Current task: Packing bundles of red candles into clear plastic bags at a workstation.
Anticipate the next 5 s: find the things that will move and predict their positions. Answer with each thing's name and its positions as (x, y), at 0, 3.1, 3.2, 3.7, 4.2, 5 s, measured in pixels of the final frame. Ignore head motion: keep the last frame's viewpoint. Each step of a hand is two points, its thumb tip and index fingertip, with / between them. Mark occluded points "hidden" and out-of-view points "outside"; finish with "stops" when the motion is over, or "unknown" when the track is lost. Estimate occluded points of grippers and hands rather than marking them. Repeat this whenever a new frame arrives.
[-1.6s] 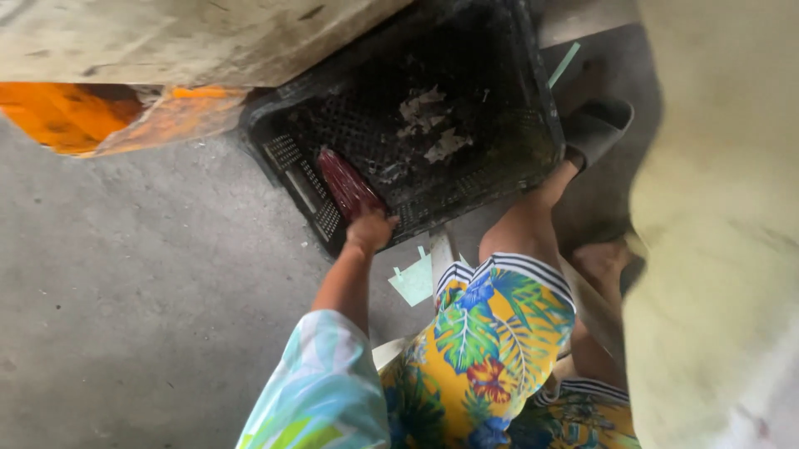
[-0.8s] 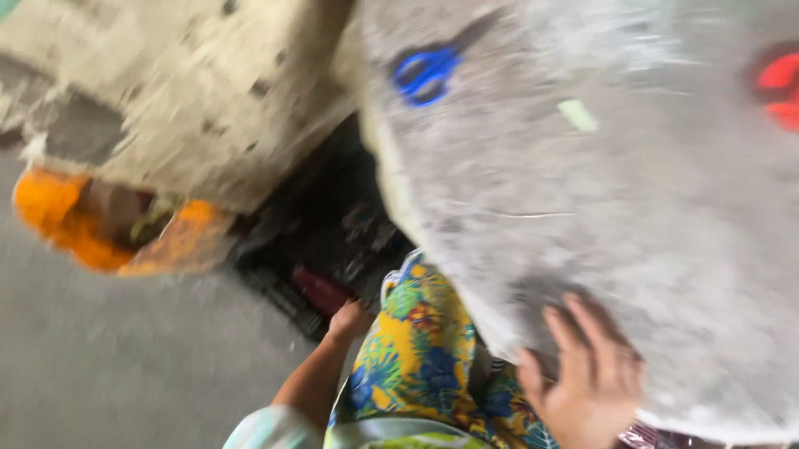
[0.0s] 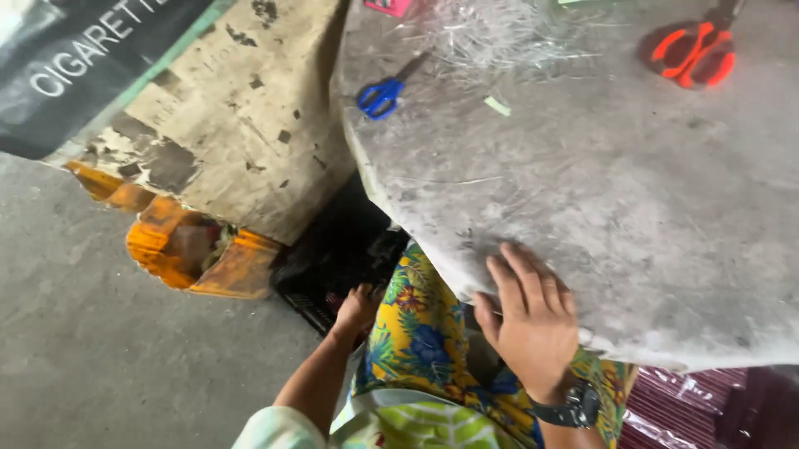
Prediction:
black plastic crate: (343, 256) hidden hidden (334, 353) stops
bagged bundle of red candles: hidden outside outside outside (672, 293) (669, 303)
right hand: (474, 290)/(490, 260) outside outside outside outside (712, 276)/(720, 239)

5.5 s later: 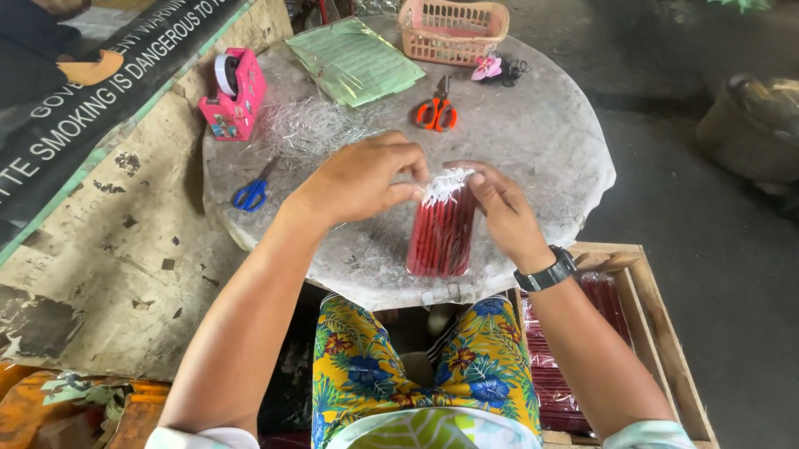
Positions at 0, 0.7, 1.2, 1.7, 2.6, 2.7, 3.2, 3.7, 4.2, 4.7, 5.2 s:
bagged bundle of red candles: (442, 224) (438, 233) (444, 239) (445, 239) (444, 240) (442, 240) stops
left hand: (419, 195)/(418, 182) (404, 200)/(408, 197) (417, 212)/(426, 207) (421, 203)/(424, 195) (412, 186)/(424, 184) (408, 198)/(426, 196) (426, 184)/(427, 180) (433, 188)/(416, 183) (407, 204)/(424, 198) (425, 194)/(423, 188) (429, 188)/(425, 175)
right hand: (477, 173)/(453, 168) (488, 200)/(495, 193) (512, 204)/(519, 199) (509, 202)/(511, 199) (507, 205)/(512, 204) (507, 204)/(511, 203) (503, 203)/(504, 200) (497, 201)/(502, 198) (500, 202)/(505, 199) (490, 208)/(495, 196) (443, 194)/(445, 191)

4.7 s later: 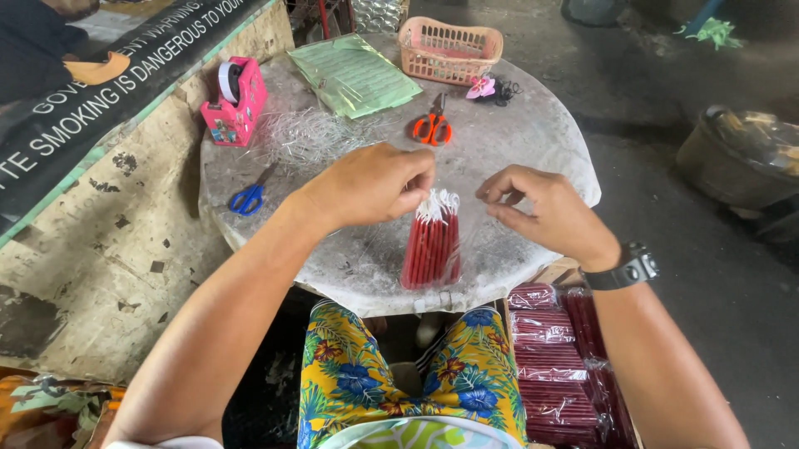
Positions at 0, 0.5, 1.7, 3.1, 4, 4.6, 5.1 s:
bagged bundle of red candles: (432, 239) (430, 241) (444, 247) (447, 247) (457, 251) stops
left hand: (421, 196)/(419, 191) (425, 191)/(422, 179) (460, 210)/(452, 203) (465, 212)/(450, 203) (472, 205)/(470, 197) (481, 206)/(476, 196) (467, 225)/(477, 210)
right hand: (483, 212)/(487, 201) (438, 198)/(439, 195) (458, 197)/(460, 195) (467, 196)/(456, 177) (434, 232)/(434, 221) (432, 234)/(438, 233) (438, 237)/(439, 223)

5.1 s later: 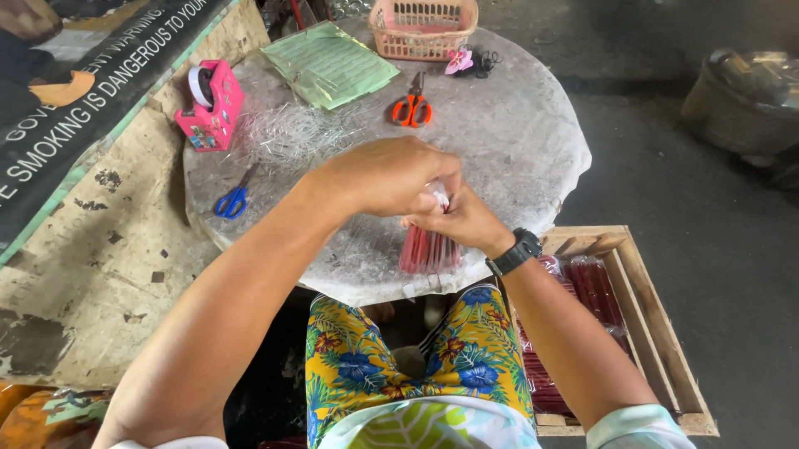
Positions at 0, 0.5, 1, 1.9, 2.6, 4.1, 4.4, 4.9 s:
bagged bundle of red candles: (429, 239) (428, 237) (427, 242) (406, 222) (409, 219) (415, 230) stops
thin silver twist tie: hidden hidden hidden hidden (279, 136) (425, 156) (354, 175) (423, 173)
left hand: (434, 208)/(444, 192) (439, 196)/(440, 193) (442, 193)/(440, 190) (277, 144)/(280, 149) (276, 131)/(277, 135) (420, 149)/(423, 149) (368, 114)/(370, 111) (432, 161)/(418, 166)
right hand: (413, 222)/(412, 208) (435, 209)/(440, 188) (421, 203)/(432, 202) (427, 199)/(419, 208) (426, 204)/(417, 210) (419, 187)/(412, 188) (421, 190)/(410, 193) (410, 187)/(409, 185)

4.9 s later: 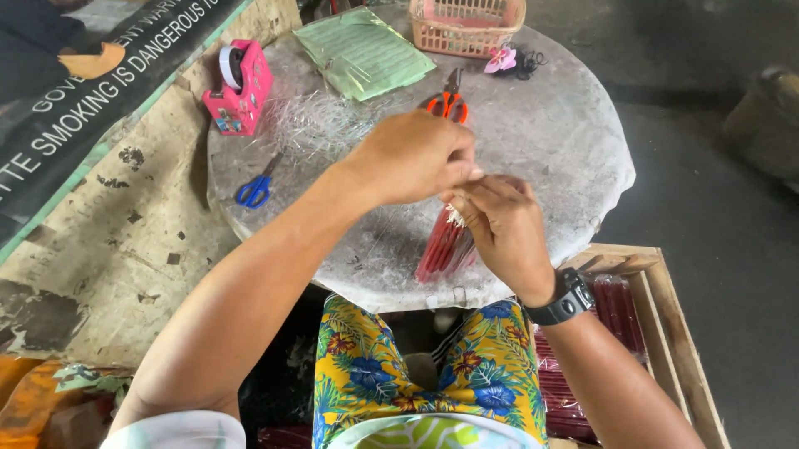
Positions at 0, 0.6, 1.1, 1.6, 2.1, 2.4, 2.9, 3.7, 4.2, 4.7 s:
bagged bundle of red candles: (446, 243) (441, 243) (447, 239) (444, 237) (443, 241) (447, 244) (451, 232) (389, 182) (390, 368) (454, 215)
thin silver twist tie: (464, 186) (462, 178) (441, 175) (446, 173) (452, 170) (456, 169) (443, 162) (420, 164) (389, 167) (447, 148)
left hand: (477, 174)/(460, 177) (484, 143)/(472, 148) (434, 160)/(426, 169) (299, 73)/(307, 85) (481, 141)/(468, 145) (459, 136)/(447, 143) (415, 170)/(406, 178) (393, 214)/(400, 238) (394, 161)/(383, 184) (418, 144)/(412, 164)
right hand: (450, 200)/(448, 197) (445, 199)/(439, 193) (446, 183)/(448, 183) (451, 186)/(446, 188) (446, 193)/(443, 184) (449, 194)/(445, 189) (466, 163)/(452, 175) (385, 126)/(372, 142) (422, 181)/(412, 201) (482, 150)/(481, 156)

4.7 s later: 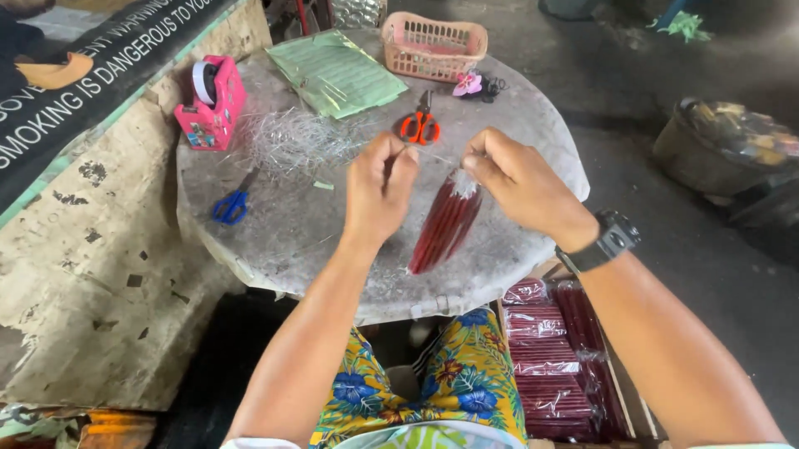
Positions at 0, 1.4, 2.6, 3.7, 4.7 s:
bagged bundle of red candles: (446, 221) (455, 240) (452, 240) (453, 270) (454, 271)
thin silver twist tie: (439, 158) hidden hidden (436, 219) (451, 229)
left hand: (413, 154)/(408, 173) (481, 252)/(463, 245) (498, 263)/(460, 250) (412, 210)/(404, 226) (455, 240)/(437, 231)
right hand: (471, 160)/(469, 166) (453, 193)/(450, 199) (461, 195)/(455, 202) (459, 218)/(466, 223) (466, 224)/(464, 219)

